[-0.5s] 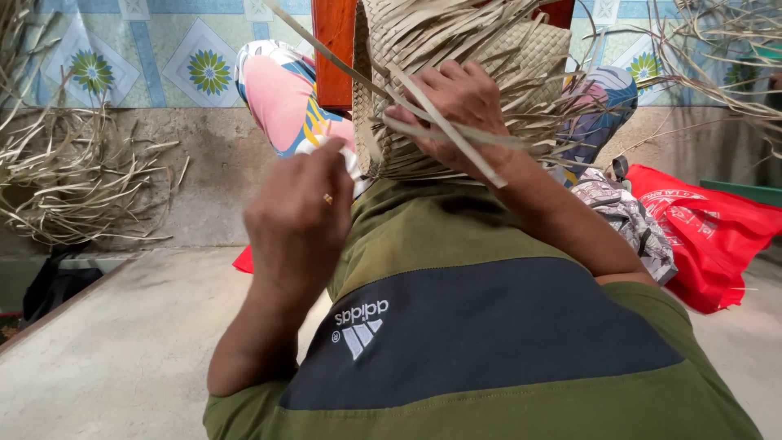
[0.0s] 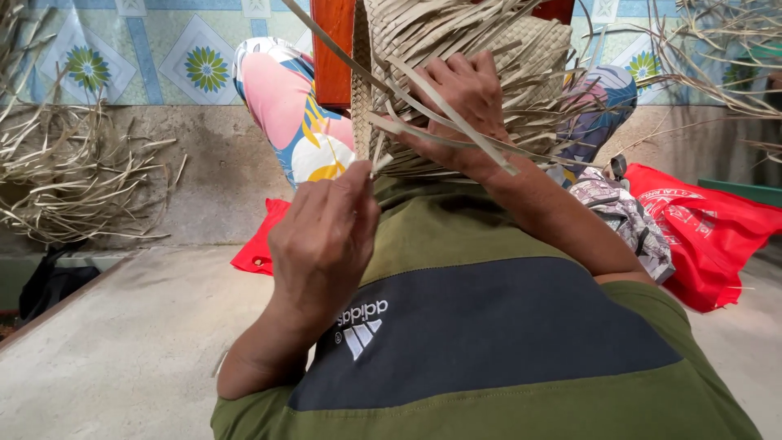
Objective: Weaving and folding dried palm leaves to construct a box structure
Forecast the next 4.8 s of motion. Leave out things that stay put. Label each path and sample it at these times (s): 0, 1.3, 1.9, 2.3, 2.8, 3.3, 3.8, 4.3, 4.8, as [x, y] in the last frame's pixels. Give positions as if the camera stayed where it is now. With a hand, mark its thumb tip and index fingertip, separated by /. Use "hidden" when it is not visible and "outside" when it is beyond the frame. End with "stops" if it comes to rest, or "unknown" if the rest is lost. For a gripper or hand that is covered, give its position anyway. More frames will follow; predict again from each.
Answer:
small black-handled metal weaving tool: hidden hidden hidden hidden [457, 88] [492, 72] [527, 54] [575, 40] [576, 42]
left hand: [361, 188]/[363, 163] [360, 136]/[357, 130] [363, 135]/[362, 132] [377, 125]/[375, 123] [379, 127]/[379, 127] [380, 124]/[378, 124] [391, 136]/[391, 115] [386, 138]/[389, 121] [390, 134]/[384, 99]
right hand: [370, 123]/[396, 67] [417, 108]/[410, 96] [420, 113]/[411, 101] [412, 108]/[419, 103] [433, 103]/[439, 98] [476, 80]/[478, 81] [530, 58]/[534, 56] [579, 44]/[585, 44] [578, 45]/[584, 46]

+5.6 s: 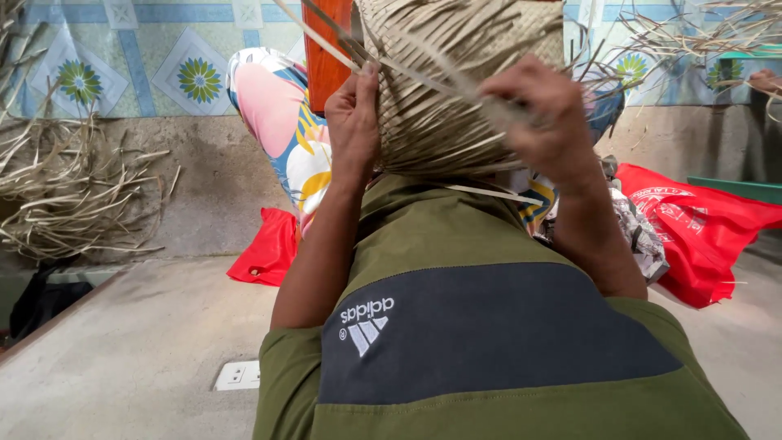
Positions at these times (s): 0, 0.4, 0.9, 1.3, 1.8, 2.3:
woven palm leaf box: [462, 81] [466, 83] [467, 86] [466, 95] [442, 99] [450, 100]
small black-handled metal weaving tool: [481, 70] [439, 87] [417, 93] hidden hidden hidden
left hand: [369, 71]/[389, 92] [377, 75]/[386, 107] [400, 121]/[392, 105] [398, 134]/[392, 76] [356, 73]/[377, 107] [366, 84]/[383, 126]
right hand: [489, 102]/[480, 92] [440, 83]/[443, 78] [434, 89]/[432, 82] [371, 75]/[375, 61] outside [449, 109]/[444, 107]

